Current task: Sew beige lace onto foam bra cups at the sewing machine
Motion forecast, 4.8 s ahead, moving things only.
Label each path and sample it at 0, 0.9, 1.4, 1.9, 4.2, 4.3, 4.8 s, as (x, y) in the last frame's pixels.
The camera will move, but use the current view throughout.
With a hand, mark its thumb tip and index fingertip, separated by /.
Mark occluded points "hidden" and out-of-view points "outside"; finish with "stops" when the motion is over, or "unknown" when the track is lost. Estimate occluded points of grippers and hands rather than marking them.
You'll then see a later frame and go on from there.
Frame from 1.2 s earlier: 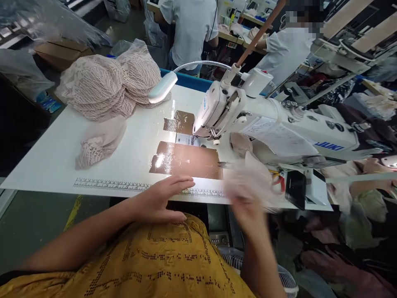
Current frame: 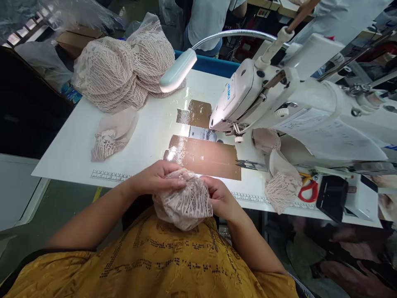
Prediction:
beige lace-covered foam bra cup: (184, 201) (187, 186) (184, 172) (186, 178) (165, 138) (169, 132) (187, 144)
left hand: (186, 184)/(187, 186) (189, 175)/(180, 184) (184, 181)/(193, 169) (150, 202)/(164, 184) (168, 122)/(167, 130) (183, 123)/(176, 130) (209, 158)/(202, 161)
right hand: (190, 202)/(191, 197) (194, 186)/(193, 184) (192, 172)/(192, 179) (189, 179)/(195, 180) (225, 162)/(221, 161) (231, 160)/(225, 159) (211, 155)/(204, 155)

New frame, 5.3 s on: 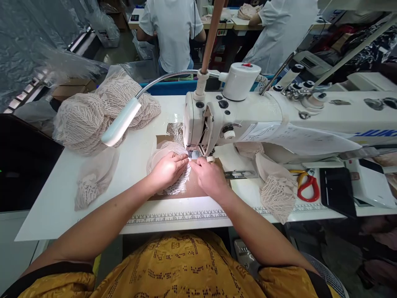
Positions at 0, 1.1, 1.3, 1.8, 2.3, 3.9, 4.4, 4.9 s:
beige lace-covered foam bra cup: (168, 166) (169, 163) (168, 163) (168, 163) (168, 161) (135, 181) (133, 179) (91, 190)
beige lace-covered foam bra cup: (96, 176) (96, 176) (96, 176) (96, 176) (96, 176) (86, 202) (207, 215) (171, 204)
left hand: (187, 166)/(191, 161) (182, 173)/(180, 174) (181, 169)/(178, 173) (182, 167)/(189, 164) (179, 165)/(188, 161) (62, 221)/(86, 205) (147, 191)/(151, 180) (139, 237)/(138, 200)
right hand: (201, 169)/(191, 166) (200, 168)/(192, 168) (200, 169)/(191, 169) (198, 171)/(189, 168) (199, 170)/(189, 167) (175, 200)/(171, 173) (220, 214)/(202, 195) (176, 239)/(172, 241)

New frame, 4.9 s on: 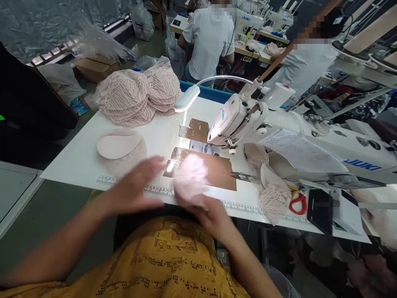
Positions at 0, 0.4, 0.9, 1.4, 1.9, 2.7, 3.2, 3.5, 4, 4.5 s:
beige lace-covered foam bra cup: (191, 180) (185, 180) (186, 200) (187, 191) (182, 180) (182, 189) (182, 193) (183, 194) (185, 198) (185, 175)
left hand: (159, 199)/(166, 168) (144, 169)/(147, 166) (169, 193)/(177, 161) (168, 189)/(174, 178) (165, 175)/(175, 164) (168, 193)/(175, 166) (185, 190)/(179, 190) (188, 182)/(186, 186) (193, 171)/(188, 177) unknown
right hand: (192, 208)/(187, 209) (212, 186)/(214, 188) (189, 196)/(187, 196) (201, 176)/(202, 179) (193, 178)/(198, 188) (186, 190)/(184, 186) (190, 178)/(191, 184) (192, 177)/(193, 183) (198, 170)/(200, 176) (219, 163)/(215, 161)

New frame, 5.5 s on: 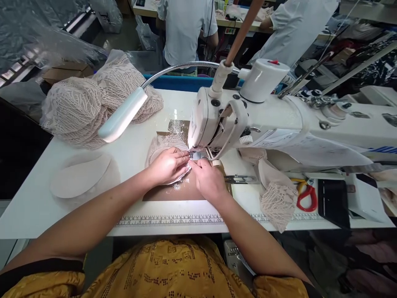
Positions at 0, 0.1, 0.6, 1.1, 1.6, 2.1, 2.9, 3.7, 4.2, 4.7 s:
beige lace-covered foam bra cup: (167, 157) (168, 158) (168, 159) (169, 155) (167, 174) (172, 197) (175, 196) (170, 185) (166, 177) (165, 178)
left hand: (190, 167)/(193, 159) (191, 173)/(192, 159) (186, 164)/(192, 159) (184, 159)/(189, 151) (177, 184)/(187, 176) (176, 171)/(175, 171) (184, 179)/(191, 169) (179, 167)/(190, 159) (184, 177)/(179, 181) (177, 174)/(175, 177)
right hand: (199, 170)/(190, 162) (200, 170)/(190, 163) (198, 171)/(189, 163) (197, 171)/(188, 161) (197, 172)/(187, 167) (195, 177)/(185, 175) (198, 174)/(189, 165) (196, 171)/(190, 164) (199, 170)/(191, 167) (192, 191)/(185, 182)

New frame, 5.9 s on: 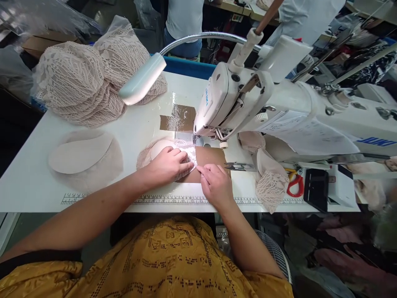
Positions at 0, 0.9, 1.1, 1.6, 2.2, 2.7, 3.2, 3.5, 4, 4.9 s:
beige lace-covered foam bra cup: (169, 158) (169, 157) (169, 156) (168, 141) (167, 133) (167, 132) (171, 162) stops
left hand: (184, 167)/(192, 165) (181, 158)/(192, 153) (180, 155)/(192, 150) (181, 143)/(192, 139) (185, 144)/(193, 143) (183, 142)/(193, 139) (187, 150)/(189, 146) (190, 151)/(194, 147) (190, 152)/(193, 146) (187, 156)/(193, 150)
right hand: (203, 174)/(195, 167) (201, 169)/(194, 165) (201, 167)/(193, 163) (201, 157)/(192, 152) (201, 154)/(191, 146) (201, 154)/(191, 147) (203, 152)/(194, 147) (202, 153)/(194, 147) stops

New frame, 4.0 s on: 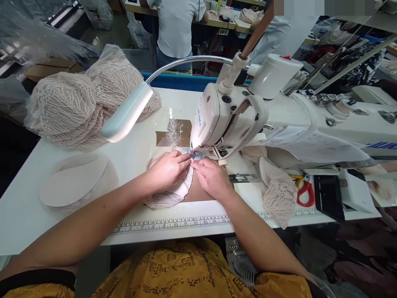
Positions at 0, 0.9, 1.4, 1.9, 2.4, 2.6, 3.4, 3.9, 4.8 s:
beige lace-covered foam bra cup: (169, 179) (169, 177) (170, 171) (171, 161) (171, 157) (171, 154) (169, 153) (166, 151) (165, 155)

